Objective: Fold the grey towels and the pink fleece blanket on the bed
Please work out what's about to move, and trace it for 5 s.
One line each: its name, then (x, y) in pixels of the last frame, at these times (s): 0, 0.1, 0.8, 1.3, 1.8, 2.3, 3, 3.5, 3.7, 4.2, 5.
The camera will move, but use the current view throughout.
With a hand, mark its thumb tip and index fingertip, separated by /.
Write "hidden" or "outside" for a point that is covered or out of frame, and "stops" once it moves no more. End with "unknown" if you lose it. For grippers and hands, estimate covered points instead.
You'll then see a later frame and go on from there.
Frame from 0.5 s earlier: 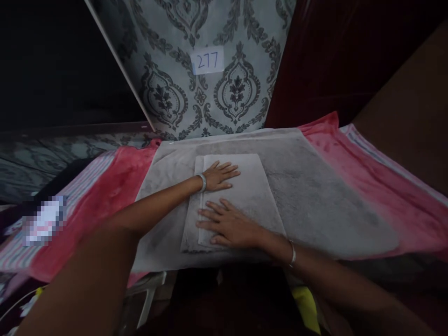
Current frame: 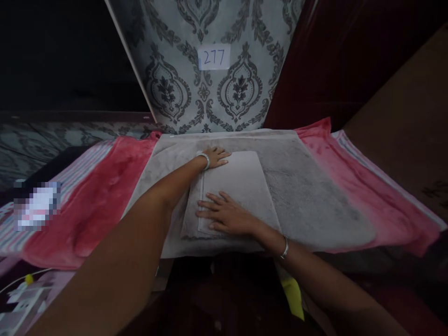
left hand: (227, 162)/(230, 154) (229, 165)/(232, 157) (213, 218)/(222, 202) (212, 236)/(221, 218) (227, 227)/(228, 207) (225, 238)/(227, 213) (210, 241)/(220, 218) (201, 232)/(216, 216) (210, 228)/(223, 214) (226, 237)/(244, 220) (221, 234)/(225, 211)
right hand: (207, 229)/(195, 215) (210, 230)/(198, 215) (257, 234)/(246, 217) (251, 231)/(243, 213) (232, 202)/(222, 191) (203, 172)/(197, 163) (191, 170)/(186, 164) (191, 154)/(187, 147) (208, 178)/(200, 168) (238, 160)/(233, 153) (207, 180)/(199, 171)

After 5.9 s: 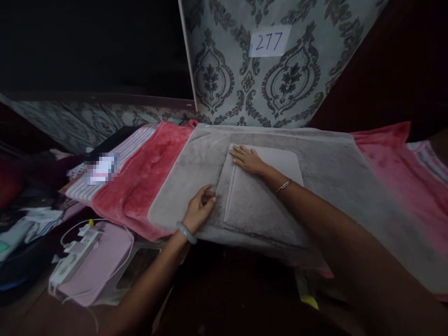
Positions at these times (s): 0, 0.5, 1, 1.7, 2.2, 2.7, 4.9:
small folded grey towel: (262, 191) (262, 191) (262, 191) (262, 191) (262, 191) (262, 191) (269, 186)
left hand: (217, 197)/(212, 186) (220, 207)/(218, 189) (237, 227)/(246, 207) (233, 226)/(243, 209) (237, 223)/(244, 207) (241, 219)/(244, 207) (238, 153)/(235, 151)
right hand: (232, 159)/(228, 151) (230, 162)/(227, 155) (224, 179)/(217, 170) (225, 148)/(221, 142) (269, 209)/(262, 191) (309, 212)/(303, 196) (319, 194)/(307, 185)

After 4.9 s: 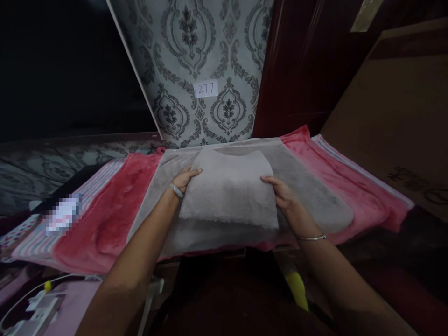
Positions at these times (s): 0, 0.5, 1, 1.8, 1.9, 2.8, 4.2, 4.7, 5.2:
small folded grey towel: (230, 186) (218, 193) stops
left hand: (202, 167)/(201, 167) (191, 196)/(190, 196) (182, 206)/(180, 197) (221, 233)/(228, 218) (222, 234)/(228, 218) (201, 225)/(204, 211) (244, 233)/(250, 219) (210, 233)/(213, 216) (196, 230)/(199, 215)
right hand: (261, 181)/(255, 178) (248, 196)/(246, 196) (251, 202)/(247, 196) (221, 165)/(219, 161) (221, 164)/(220, 159) (196, 167)/(192, 165) (234, 166)/(230, 161) (207, 205)/(196, 199) (190, 206)/(180, 204)

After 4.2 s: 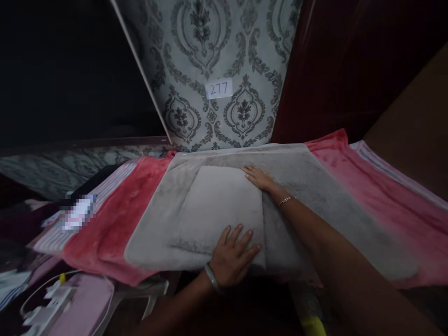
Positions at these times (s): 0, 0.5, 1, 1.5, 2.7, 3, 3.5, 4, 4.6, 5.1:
left hand: (249, 264)/(259, 247) (209, 256)/(214, 237) (194, 251)/(199, 234) (195, 250)/(198, 235) (170, 247)/(179, 225) (169, 246)/(182, 222) (174, 231)/(177, 212) (181, 237)/(181, 237) (208, 243)/(208, 240) (208, 232)/(205, 226)
right hand: (246, 175)/(241, 169) (210, 220)/(199, 211) (191, 220)/(182, 215) (202, 178)/(200, 173) (270, 240)/(264, 213) (271, 246)/(262, 216) (262, 234)/(266, 211) (258, 235)/(253, 229) (253, 241)/(252, 231) (256, 236)/(257, 226)

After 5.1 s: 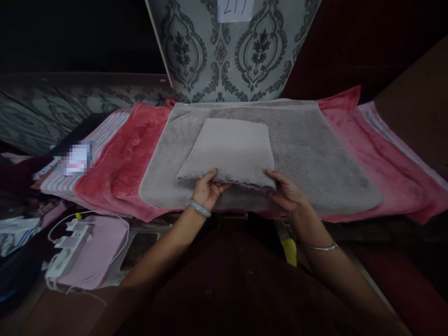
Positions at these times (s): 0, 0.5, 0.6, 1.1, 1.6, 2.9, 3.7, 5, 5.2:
left hand: (219, 171)/(216, 167) (225, 184)/(222, 182) (231, 192)/(223, 192) (245, 188)/(242, 185) (238, 190)/(237, 189) (237, 192)/(234, 193) (241, 183)/(242, 188) (233, 182)/(230, 164) (233, 182)/(231, 163)
right hand: (264, 173)/(264, 167) (259, 177)/(257, 174) (259, 176)/(258, 172) (261, 170)/(257, 166) (261, 156)/(259, 155) (244, 127)/(247, 128) (229, 153)/(228, 141) (239, 178)/(235, 166) (237, 158)/(231, 149)

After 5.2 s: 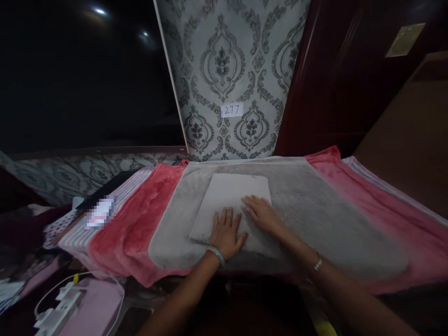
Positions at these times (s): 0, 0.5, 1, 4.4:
left hand: (245, 235)/(241, 215) (244, 237)/(244, 217) (226, 234)/(227, 213) (206, 188)/(206, 184)
right hand: (246, 210)/(240, 201) (240, 182)/(240, 177) (214, 192)/(209, 187) (266, 200)/(260, 198)

